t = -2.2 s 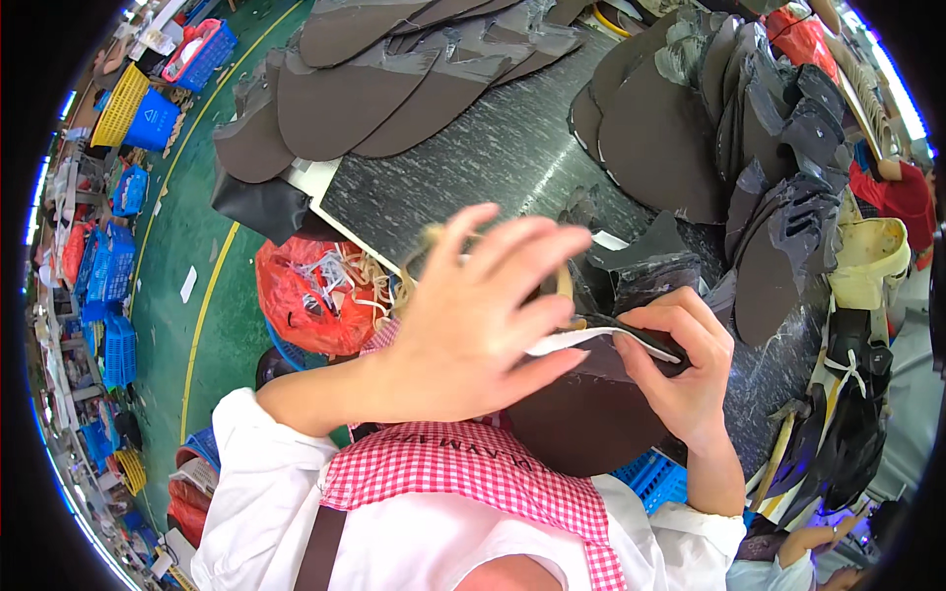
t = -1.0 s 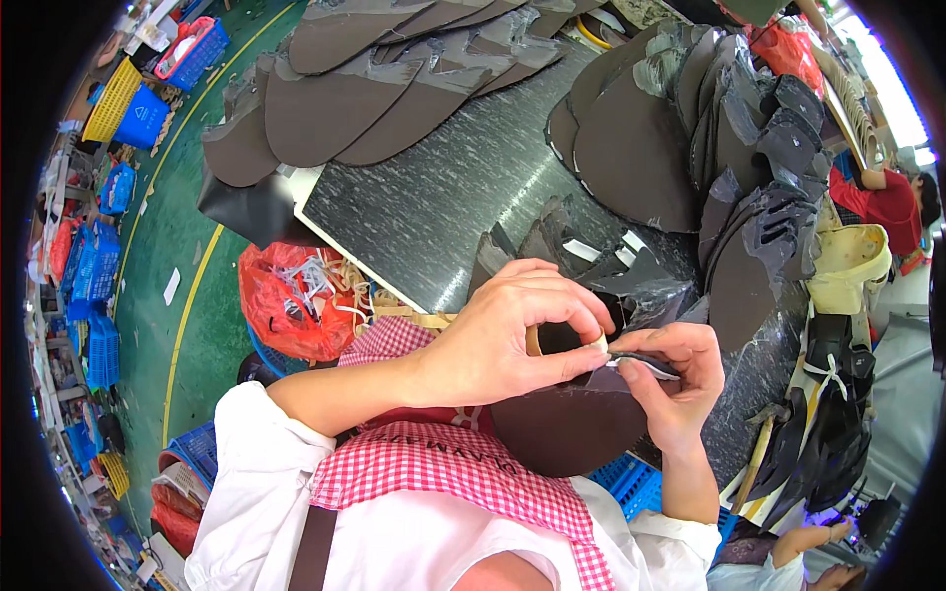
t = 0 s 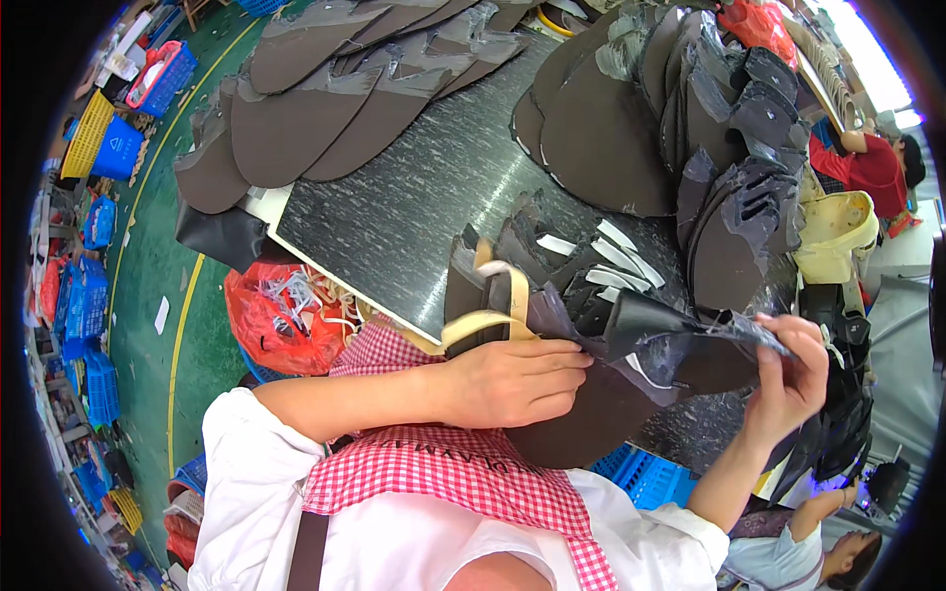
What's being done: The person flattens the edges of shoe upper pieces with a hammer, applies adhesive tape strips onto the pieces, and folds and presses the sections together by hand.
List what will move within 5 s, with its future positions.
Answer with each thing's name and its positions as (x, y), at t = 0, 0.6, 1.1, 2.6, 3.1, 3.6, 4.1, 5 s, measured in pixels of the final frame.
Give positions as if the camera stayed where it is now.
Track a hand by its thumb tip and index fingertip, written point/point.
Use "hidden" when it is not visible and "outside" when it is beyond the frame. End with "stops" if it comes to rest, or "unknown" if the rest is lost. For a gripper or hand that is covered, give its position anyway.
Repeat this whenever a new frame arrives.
white adhesive tape strip with tan backing: (500, 307) (519, 313) hidden (451, 272) (450, 269) (467, 307) (591, 345) (544, 361)
brown shoe upper piece: (687, 347) (559, 408) (567, 425) (564, 413) (577, 379) (577, 379) hidden hidden
brown shoe upper piece: (727, 259) (727, 259) (727, 259) (727, 259) (727, 259) (703, 490) (558, 419) (557, 428)
left hand: (550, 405)/(557, 390) (531, 348)/(543, 328) (607, 353)/(607, 337) (548, 343)/(540, 328) (509, 283)/(491, 291) (510, 329)/(519, 309) (597, 358)/(597, 338) (547, 341)/(540, 317)
right hand: (755, 345)/(781, 331) (610, 362)/(629, 324) (625, 370)/(638, 311) (582, 355)/(604, 352) (745, 241)/(782, 216) (755, 510)/(784, 463) (606, 359)/(611, 308) (595, 344)/(598, 323)

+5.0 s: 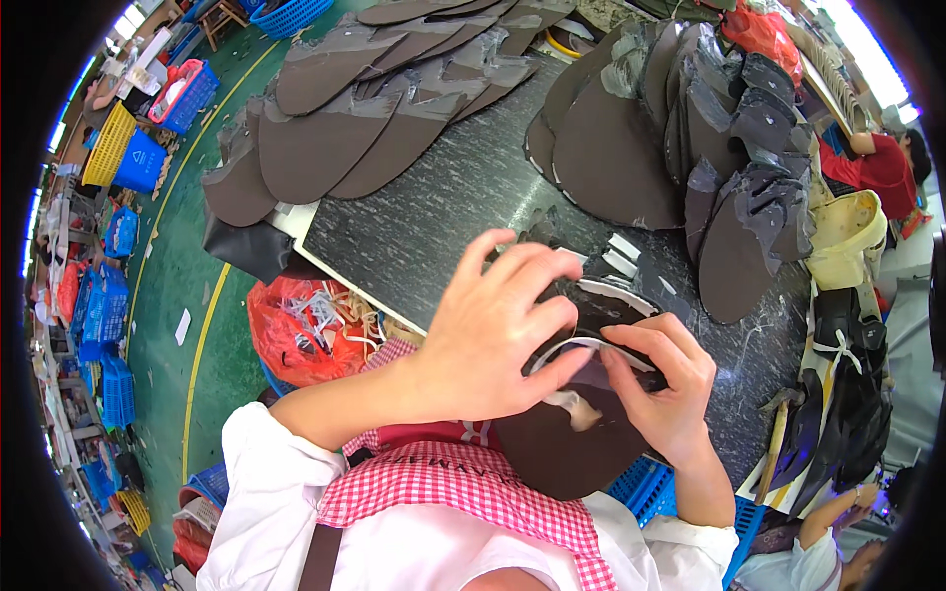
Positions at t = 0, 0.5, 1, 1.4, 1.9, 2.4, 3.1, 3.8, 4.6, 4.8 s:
white adhesive tape strip with tan backing: (559, 369) (443, 311) (499, 352) (588, 396) (508, 339) (587, 320) (332, 307) hidden hidden hidden
brown shoe upper piece: (569, 428) (615, 406) stops
brown shoe upper piece: (736, 259) (736, 259) (733, 541) (558, 449) (559, 428) (551, 438) (569, 413) (569, 413) (520, 391) (526, 400)
small brown shoe upper piece: hidden hidden (750, 237) (750, 237) (750, 237) (750, 237) (746, 249) (757, 307) stops
stack of taped brown shoe uppers: (584, 288) (584, 288) (584, 288) (584, 288) (584, 288) (584, 288) (584, 288) (584, 288) (514, 305) (521, 304)
left hand: (562, 350)/(555, 326) (497, 265)/(495, 259) (511, 345)/(535, 326) (604, 388)/(604, 376) (525, 360)/(521, 339) (555, 355)/(557, 337) (290, 250)/(314, 278) (327, 325)/(319, 331) (540, 300)/(571, 242) (575, 314)/(618, 267)
right hand: (609, 353)/(611, 332) (751, 255)/(790, 229) (794, 489)/(827, 457) (607, 393)/(621, 336) (626, 381)/(628, 330) (595, 373)/(606, 354) (797, 286)/(808, 275) (789, 302)/(802, 271) (572, 362)/(594, 346) (577, 404)/(598, 390)

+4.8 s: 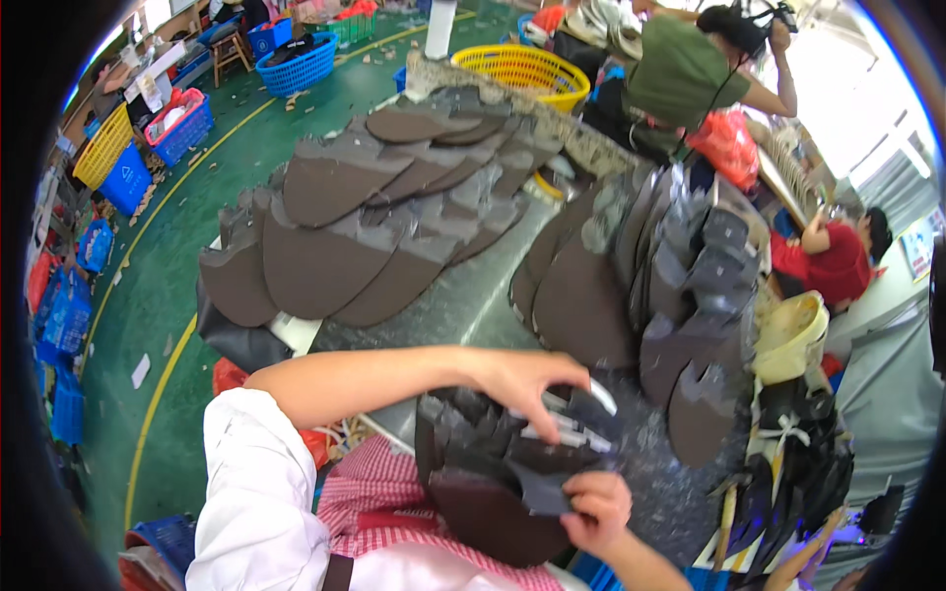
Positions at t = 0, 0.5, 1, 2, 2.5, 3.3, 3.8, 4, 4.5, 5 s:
brown shoe upper piece: (470, 337) (470, 337) (470, 337) (470, 337) (470, 337) (472, 363) (497, 552) (510, 548) (515, 520) (517, 518)
brown shoe upper piece: (503, 510) (479, 476) (511, 504) (524, 494) (508, 489) (508, 489) hidden hidden hidden hidden
stack of taped brown shoe uppers: (503, 436) (416, 349) stops
left hand: (546, 443)/(583, 401) (491, 411)/(504, 403) (496, 455)/(514, 430) (479, 491)/(504, 455) (439, 324)/(469, 287) (450, 296)/(472, 258) (510, 448)/(507, 476) (519, 479)/(527, 473) (494, 471)/(521, 443) (465, 512)/(485, 483)
right hand: (546, 512)/(565, 501) (506, 457)/(512, 439) (544, 455)/(540, 428) (560, 476)/(540, 450) (543, 311)/(544, 274) (484, 292)/(487, 262) (521, 487)/(525, 461) (535, 487)/(542, 443) (557, 475)/(558, 467) (553, 501)/(554, 478)

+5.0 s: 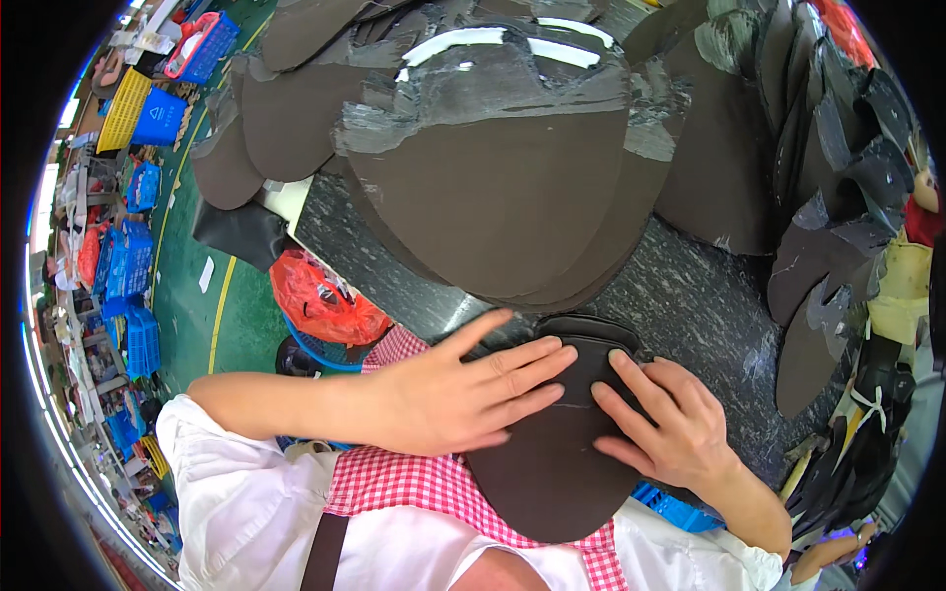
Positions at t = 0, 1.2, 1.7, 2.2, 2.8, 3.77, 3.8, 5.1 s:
brown shoe upper piece: hidden hidden (605, 243) (605, 243) (605, 243) (605, 243) (605, 243) (546, 473)
brown shoe upper piece: (488, 185) (547, 237) (527, 493) (547, 463) (547, 458) (554, 455) (553, 456) hidden
left hand: (497, 425)/(529, 388) (507, 24)/(555, 93) (581, 433)/(584, 412) (546, 387)/(588, 358) (519, 362)/(563, 315) (503, 419)/(545, 388) (506, 426)/(550, 394) (537, 397)/(578, 379)
right hand: (615, 424)/(623, 393) (670, 206)/(677, 190) (602, 426)/(618, 387) (628, 393)/(620, 369) (626, 387)/(620, 370) (688, 332)/(688, 287) (704, 270)/(712, 222) (621, 398)/(613, 377)

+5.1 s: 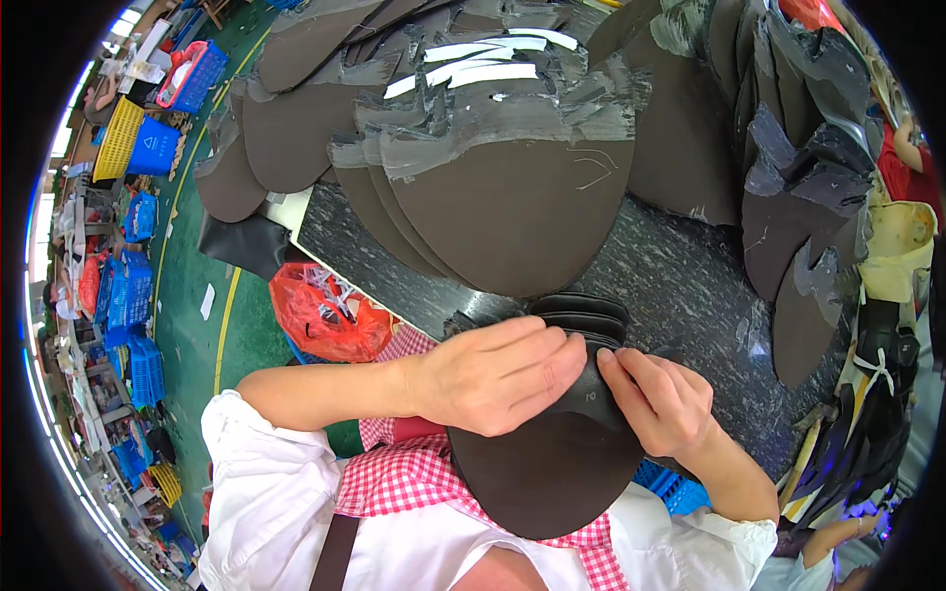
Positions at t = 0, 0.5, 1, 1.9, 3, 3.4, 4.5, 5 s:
brown shoe upper piece: (510, 199) (510, 199) (501, 193) (517, 460) (555, 443) (548, 443) hidden hidden
brown shoe upper piece: hidden hidden hidden (489, 198) (489, 198) (489, 198) (526, 492) (566, 464)
left hand: (536, 381)/(573, 357) (440, 156)/(460, 132) (447, 92)/(473, 53) (525, 258)/(555, 289) (546, 381)/(586, 354) (527, 379)/(555, 356) (529, 399)/(553, 380) (579, 415)/(619, 367)
right hand: (619, 377)/(609, 354) (652, 261)/(638, 230) (533, 108)/(539, 90) (584, 370)/(590, 351) (625, 372)/(613, 346) (603, 400)/(608, 347) (593, 385)/(579, 360) (635, 376)/(619, 351)

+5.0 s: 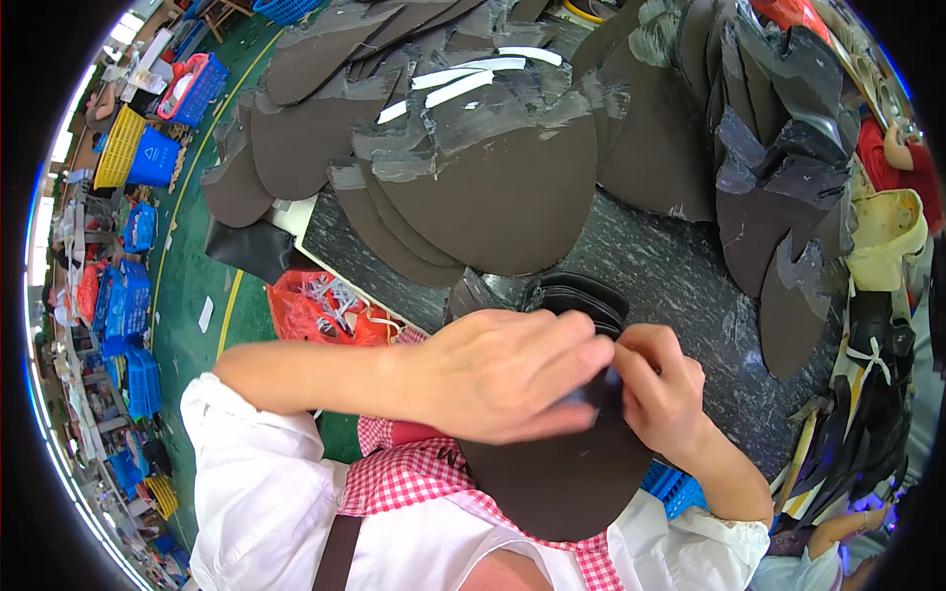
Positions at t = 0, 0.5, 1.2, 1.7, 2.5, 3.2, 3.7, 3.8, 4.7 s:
brown shoe upper piece: (559, 458) (537, 454) (539, 456) (683, 435) (832, 444) (832, 444) (832, 444) (832, 444) hidden
brown shoe upper piece: (491, 185) (491, 185) (491, 185) (491, 185) (491, 185) (523, 302) (489, 378) (503, 375) (564, 414)
left hand: (570, 410)/(605, 360) (538, 374)/(565, 339) (494, 433)/(534, 378) (444, 342)/(487, 342) (423, 94)/(432, 62) (519, 120)/(535, 109) (474, 243)/(496, 228) (501, 271)/(526, 260) (505, 386)/(531, 354)
right hand: (624, 375)/(607, 350) (617, 379)/(607, 354) (611, 428)/(624, 372) (699, 444)/(749, 399) (569, 227)/(583, 170) (579, 289)/(605, 278) (547, 306)/(574, 276) (549, 305)/(573, 266) (601, 416)/(619, 361)

